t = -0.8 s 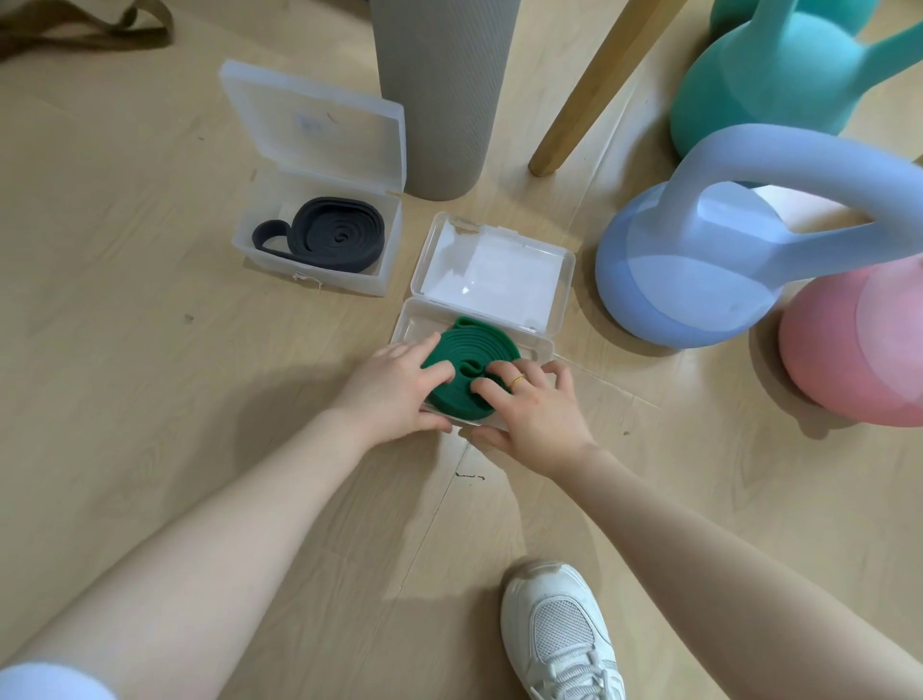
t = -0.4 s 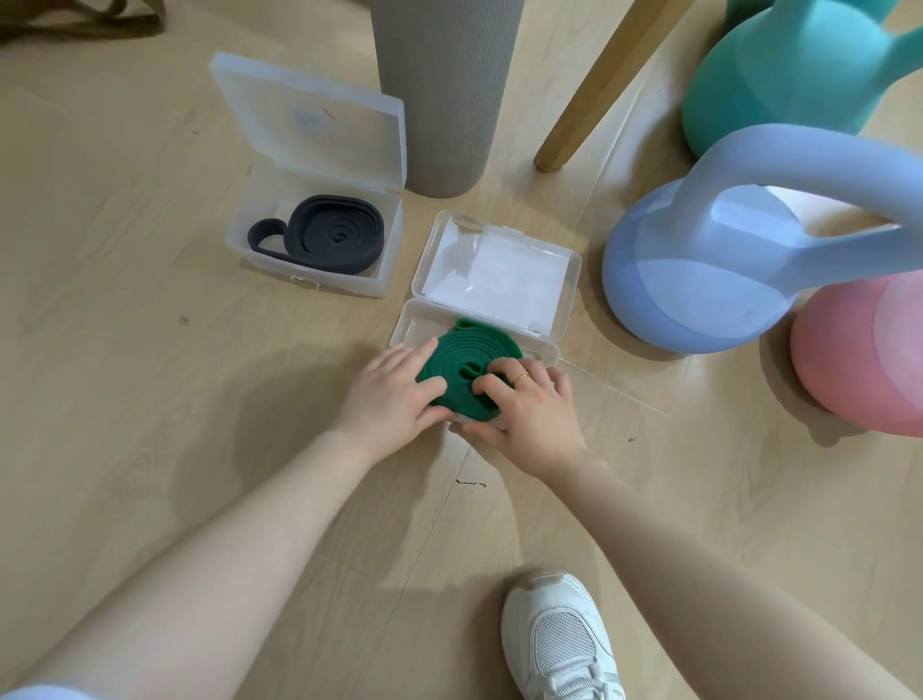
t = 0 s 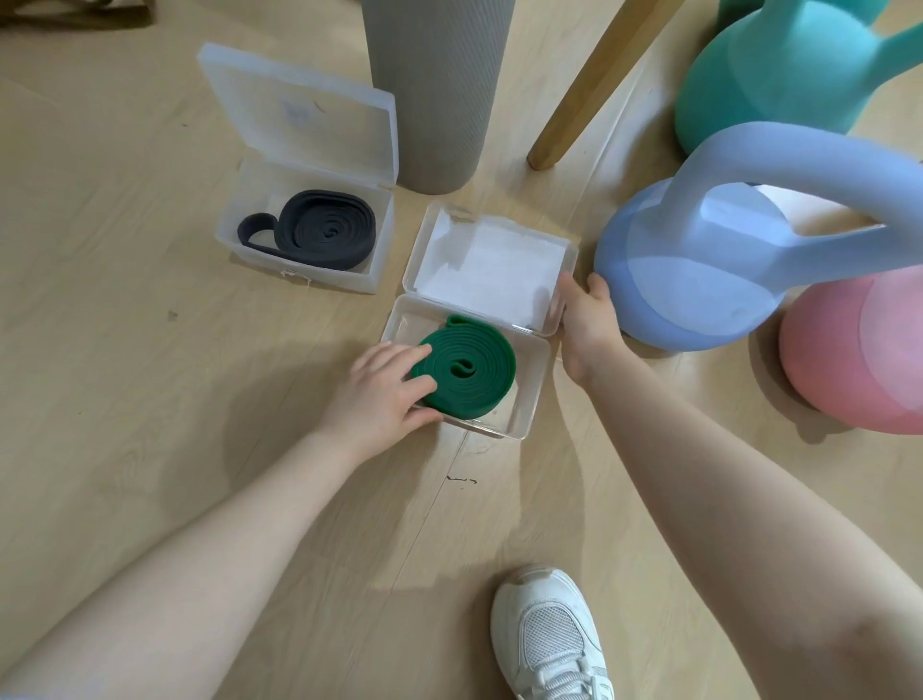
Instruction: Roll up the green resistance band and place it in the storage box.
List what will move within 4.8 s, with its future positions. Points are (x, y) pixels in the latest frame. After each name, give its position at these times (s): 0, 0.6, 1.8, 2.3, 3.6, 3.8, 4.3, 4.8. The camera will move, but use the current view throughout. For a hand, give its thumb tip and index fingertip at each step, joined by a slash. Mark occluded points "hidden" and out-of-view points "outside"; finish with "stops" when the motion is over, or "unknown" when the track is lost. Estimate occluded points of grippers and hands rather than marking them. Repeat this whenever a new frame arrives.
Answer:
clear storage box with white patterned lid: (473, 335) (468, 329) (485, 307) (484, 305) (497, 311) stops
left hand: (426, 428)/(417, 400) (347, 339)/(335, 319) (426, 334)/(411, 323) (424, 334)/(401, 317) (198, 208)/(241, 243) (237, 217)/(203, 221) (244, 229)/(247, 222) (280, 248)/(279, 144)
right hand: (558, 273)/(587, 273) (510, 361)/(545, 323) (495, 350)/(483, 345) (502, 349)/(480, 344) (326, 227)/(346, 236) (312, 257)/(305, 212) (326, 269)/(317, 237) (318, 261)/(314, 176)

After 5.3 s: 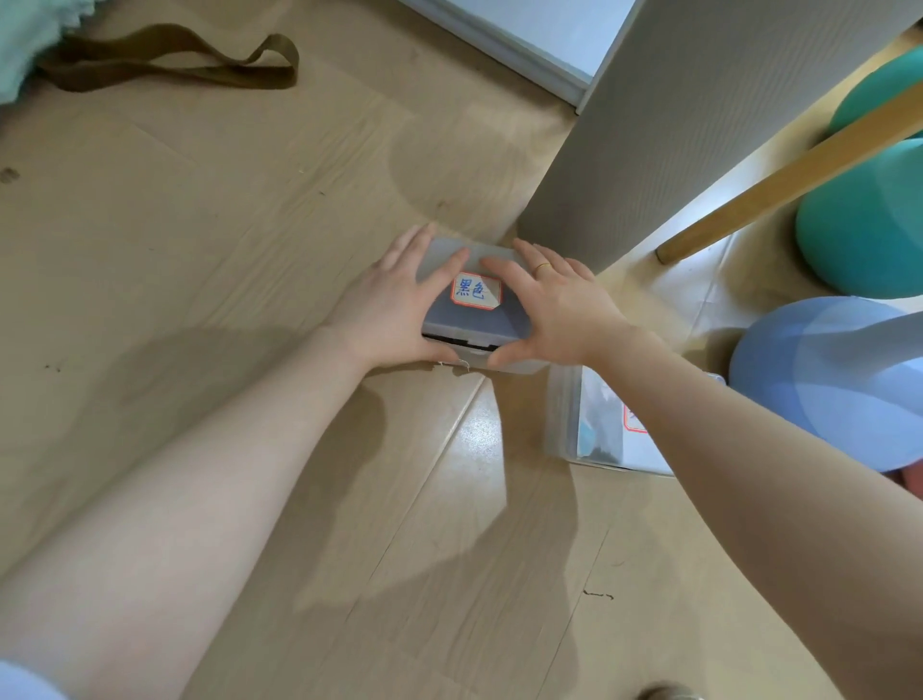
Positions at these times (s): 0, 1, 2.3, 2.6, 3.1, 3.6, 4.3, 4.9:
clear storage box with white patterned lid: (627, 423) (627, 423) (637, 411) (630, 409) (632, 408) (633, 406) (630, 405) (634, 390)
translucent storage box with black band: (477, 302) (480, 312) (484, 324) stops
left hand: (459, 349)/(467, 241) (450, 352)/(451, 293) (602, 487)/(621, 410) (565, 469)/(605, 420) (600, 468)/(620, 393) (615, 451)/(615, 402) (599, 437)/(621, 403) (575, 422)/(550, 329)
right hand: (484, 359)/(487, 254) (484, 352)/(497, 298) (654, 485)/(650, 425) (664, 449)/(651, 416) (661, 460)/(671, 401) (637, 466)/(655, 397) (679, 461)/(691, 416) (609, 462)/(621, 396)

